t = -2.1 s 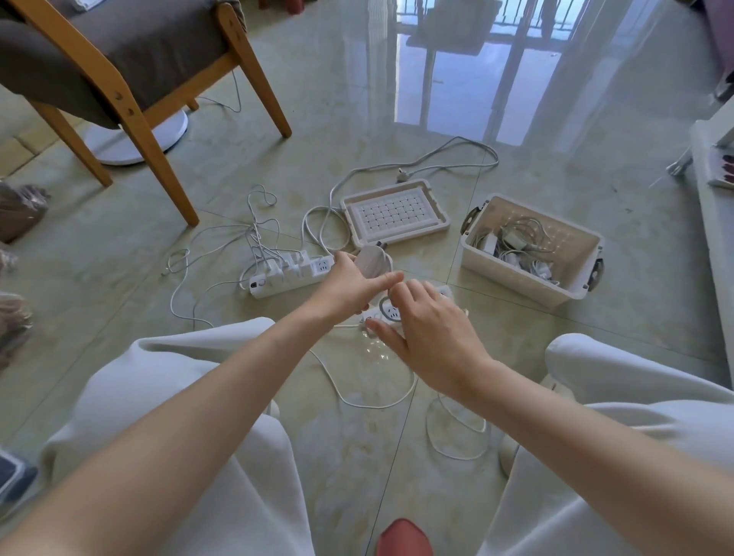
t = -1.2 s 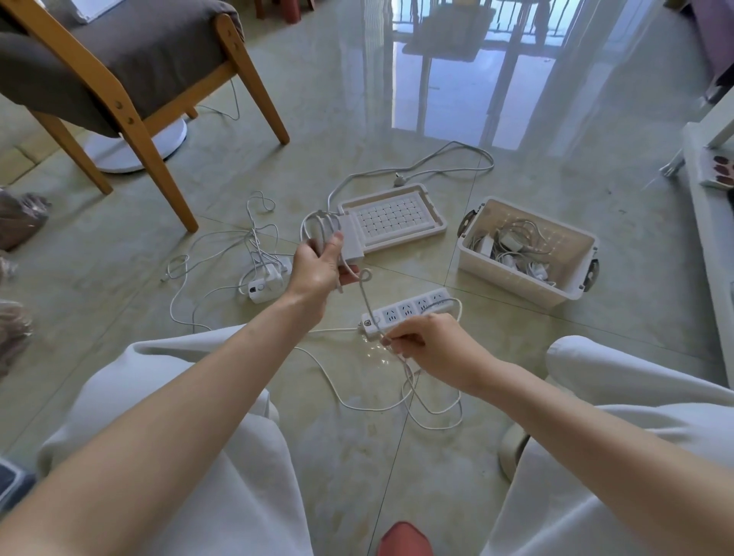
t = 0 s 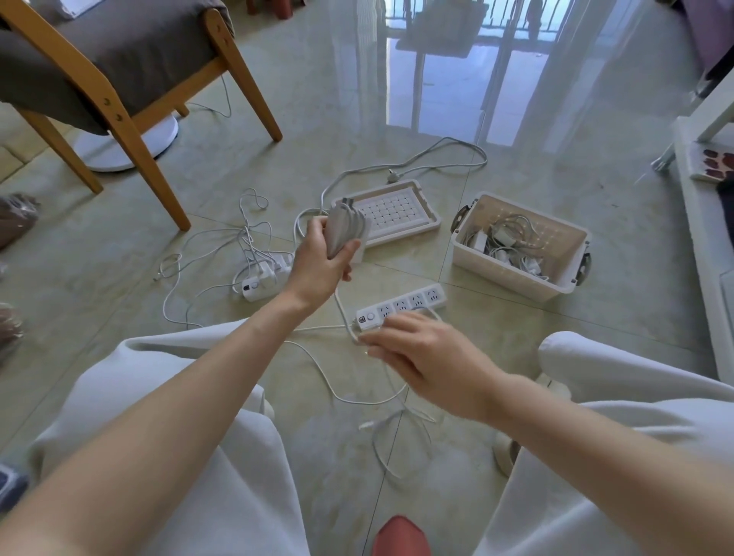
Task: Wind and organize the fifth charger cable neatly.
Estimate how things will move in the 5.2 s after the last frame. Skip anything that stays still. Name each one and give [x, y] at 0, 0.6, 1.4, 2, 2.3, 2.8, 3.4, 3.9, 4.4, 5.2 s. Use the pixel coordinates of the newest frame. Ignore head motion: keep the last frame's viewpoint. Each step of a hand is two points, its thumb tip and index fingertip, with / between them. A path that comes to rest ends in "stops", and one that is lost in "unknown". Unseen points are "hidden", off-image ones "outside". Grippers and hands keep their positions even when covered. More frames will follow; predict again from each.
large white charger with grey-white cable: [345, 230] [381, 231] [369, 303] [363, 253] [379, 234] [378, 270] [384, 293] [361, 232] [370, 233] [387, 266]
left hand: [356, 236]/[337, 227] [374, 230]/[384, 230] [385, 286]/[367, 295] [373, 237]/[368, 248] [367, 218]/[391, 232] [388, 238]/[393, 272] [409, 288]/[390, 288] [380, 238]/[352, 233] [356, 199]/[395, 221] [373, 218]/[395, 260]
right hand: [370, 341]/[360, 335] [366, 318]/[368, 293] [401, 293]/[414, 300] [375, 329]/[371, 326] [383, 338]/[353, 314] [404, 301]/[418, 309] [410, 274]/[427, 277] [390, 306]/[384, 305] [378, 306]/[376, 303] [403, 273]/[403, 294]

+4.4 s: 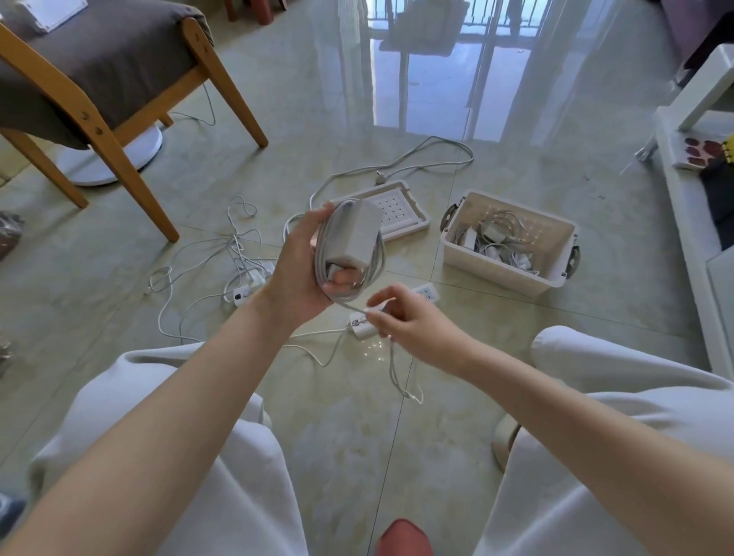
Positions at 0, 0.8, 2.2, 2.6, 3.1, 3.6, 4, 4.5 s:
large white charger with grey-white cable: [353, 238] [372, 270] [362, 263] [351, 268] [343, 299] [351, 355] [339, 417] [323, 412]
left hand: [337, 205]/[377, 225] [355, 223]/[381, 264] [336, 239]/[372, 255] [345, 227]/[356, 269] [360, 286]/[335, 291] [360, 350]/[339, 350] [327, 395]/[320, 415] [293, 398]/[336, 403]
right hand: [365, 311]/[364, 309] [389, 277]/[389, 298] [360, 356]/[340, 339] [381, 315]/[391, 324] [394, 289]/[409, 299] [385, 349]/[388, 358] [355, 447]/[351, 444] [347, 468]/[348, 466]

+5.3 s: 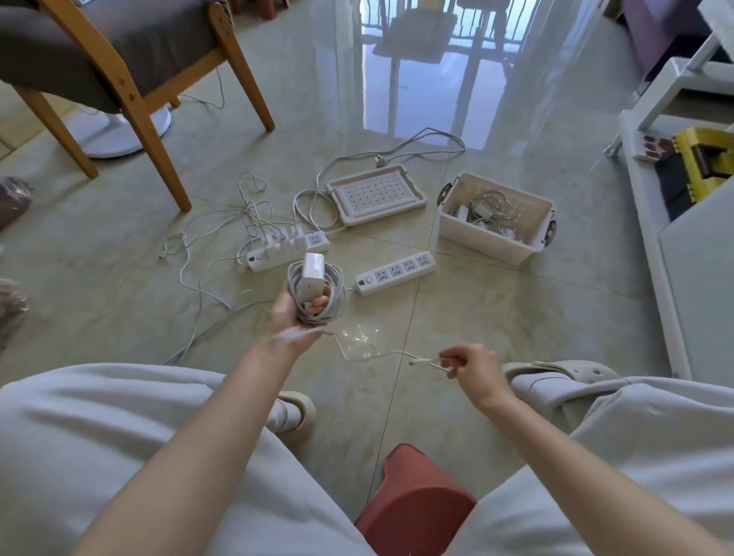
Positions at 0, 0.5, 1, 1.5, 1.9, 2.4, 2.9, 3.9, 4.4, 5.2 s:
large white charger with grey-white cable: [313, 283] [326, 280] [338, 294] [354, 340] [341, 336] [354, 330] [346, 321] [372, 343] [375, 342] [345, 359]
left hand: [308, 268]/[326, 279] [292, 265]/[323, 270] [307, 283]/[344, 285] [337, 314]/[363, 340] [313, 311]/[342, 330] [355, 315]/[349, 328] [338, 304]/[341, 320] [361, 321]/[387, 336] [376, 325]/[379, 341] [349, 350]/[357, 355]
right hand: [457, 369]/[440, 356] [384, 347]/[377, 346] [379, 341]/[368, 343] [358, 363]/[365, 379] [346, 355]/[345, 366] [356, 347]/[356, 357] [401, 357]/[383, 355] [382, 349]/[390, 334] [382, 327]/[381, 321] [348, 349]/[348, 344]

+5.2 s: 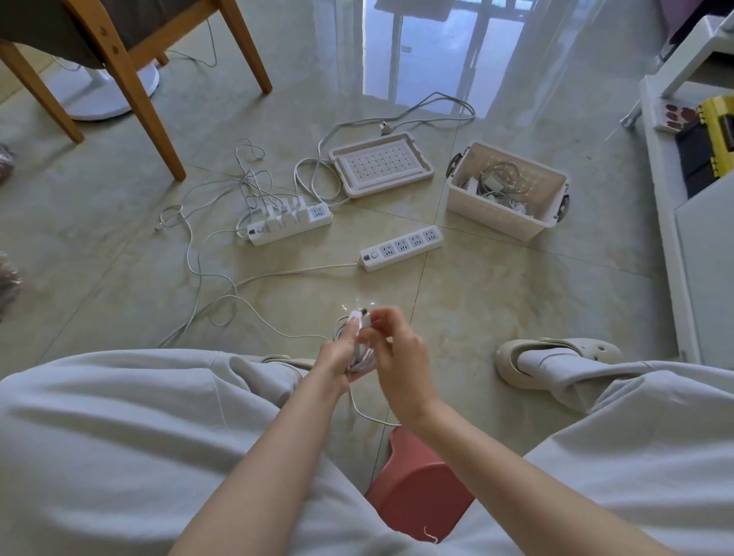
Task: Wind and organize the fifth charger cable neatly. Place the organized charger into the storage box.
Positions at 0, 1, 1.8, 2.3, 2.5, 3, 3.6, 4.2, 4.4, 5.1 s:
large white charger with grey-white cable: [357, 338] [390, 329] [424, 336] [430, 325] [425, 307] [422, 251] [431, 211] [449, 172] [471, 188] [537, 177]
left hand: [359, 328]/[367, 334] [383, 316]/[407, 324] [419, 320]/[439, 338] [432, 307]/[432, 323] [427, 288]/[429, 303] [415, 246]/[432, 261] [440, 236]/[423, 207] [455, 200]/[432, 172] [471, 202]/[460, 187] [470, 209]/[481, 211]
right hand: [362, 329]/[363, 324] [408, 338]/[402, 330] [425, 345]/[431, 328] [428, 315]/[430, 311] [433, 301]/[430, 300] [432, 238]/[429, 241] [442, 210]/[433, 210] [429, 167]/[427, 185] [455, 180]/[455, 196] [526, 177]/[552, 177]

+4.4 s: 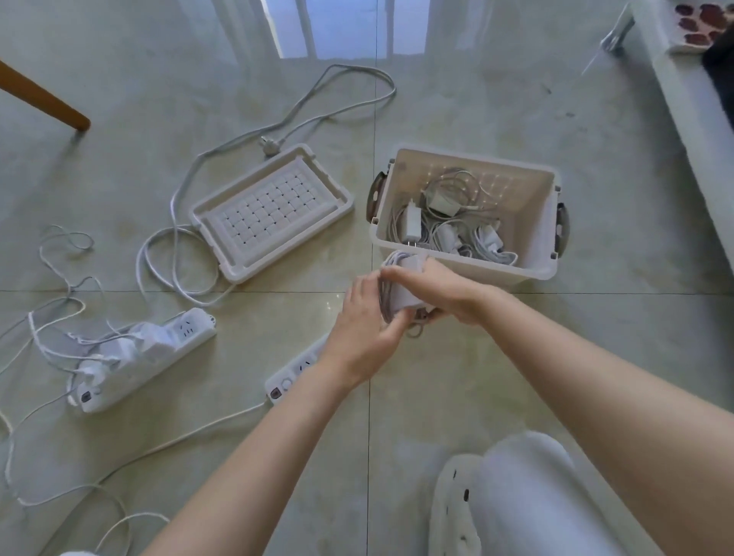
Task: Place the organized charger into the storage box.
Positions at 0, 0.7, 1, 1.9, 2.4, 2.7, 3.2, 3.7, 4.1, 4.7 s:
large white charger with grey-white cable: [404, 289] [511, 202] [492, 221] [497, 253] stops
beige plastic storage box: [467, 216] [461, 227] [451, 274] [460, 273] stops
small white charger with loosely coiled cable: [445, 201] [445, 201] [445, 201] [430, 265] [430, 270] [432, 271] [431, 285] [443, 287] [441, 287] [430, 274]
left hand: [411, 306]/[387, 268] [418, 273]/[437, 268] [452, 334]/[439, 333] [435, 278]/[411, 258] [430, 262]/[414, 246] [425, 262]/[410, 254] [434, 275]/[433, 269] [434, 276]/[441, 273] [437, 263]/[432, 268] [432, 270]/[416, 256]
right hand: [373, 269]/[384, 278] [494, 201]/[535, 187] [473, 228]/[514, 203] [453, 277]/[446, 261] [445, 282]/[442, 277] [443, 279]/[461, 276] [432, 255]/[428, 284] [440, 272]/[428, 283] [432, 281]/[433, 298] [438, 292]/[453, 282]

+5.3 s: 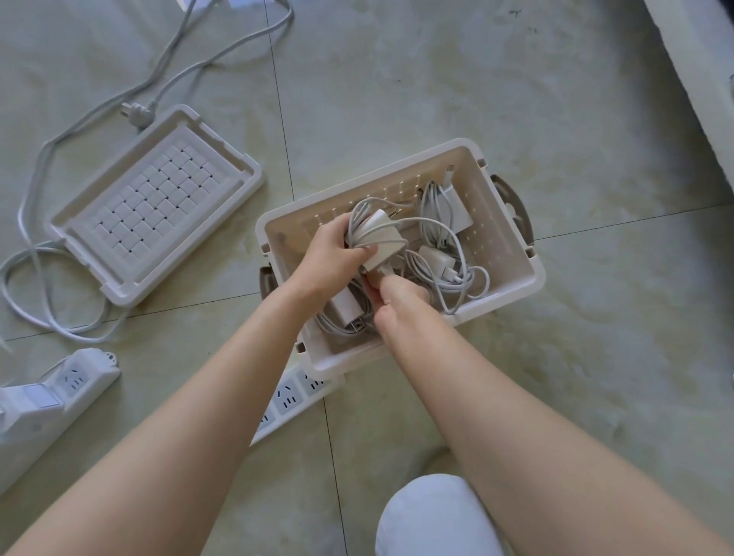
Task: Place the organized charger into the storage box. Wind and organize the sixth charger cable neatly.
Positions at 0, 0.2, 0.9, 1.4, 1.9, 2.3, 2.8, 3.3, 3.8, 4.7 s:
small white charger with loosely coiled cable: [377, 235] [383, 230] [373, 208] [377, 225] [367, 232] [367, 229] [366, 221] [366, 221] [366, 221] hidden
left hand: [374, 248]/[383, 228] [373, 252]/[382, 208] [340, 232]/[370, 185] [338, 265]/[375, 229] [361, 257]/[357, 210] [327, 245]/[352, 214] [285, 293]/[286, 263] [267, 325]/[272, 280] [207, 494]/[215, 429] outside
right hand: [360, 273]/[369, 270] [361, 266]/[363, 248] [376, 230]/[362, 233] [395, 251]/[388, 247] [394, 249]/[372, 213] [405, 234]/[377, 217] [349, 306]/[337, 274] [314, 316]/[291, 304] [299, 416]/[267, 410] [33, 445]/[3, 393]

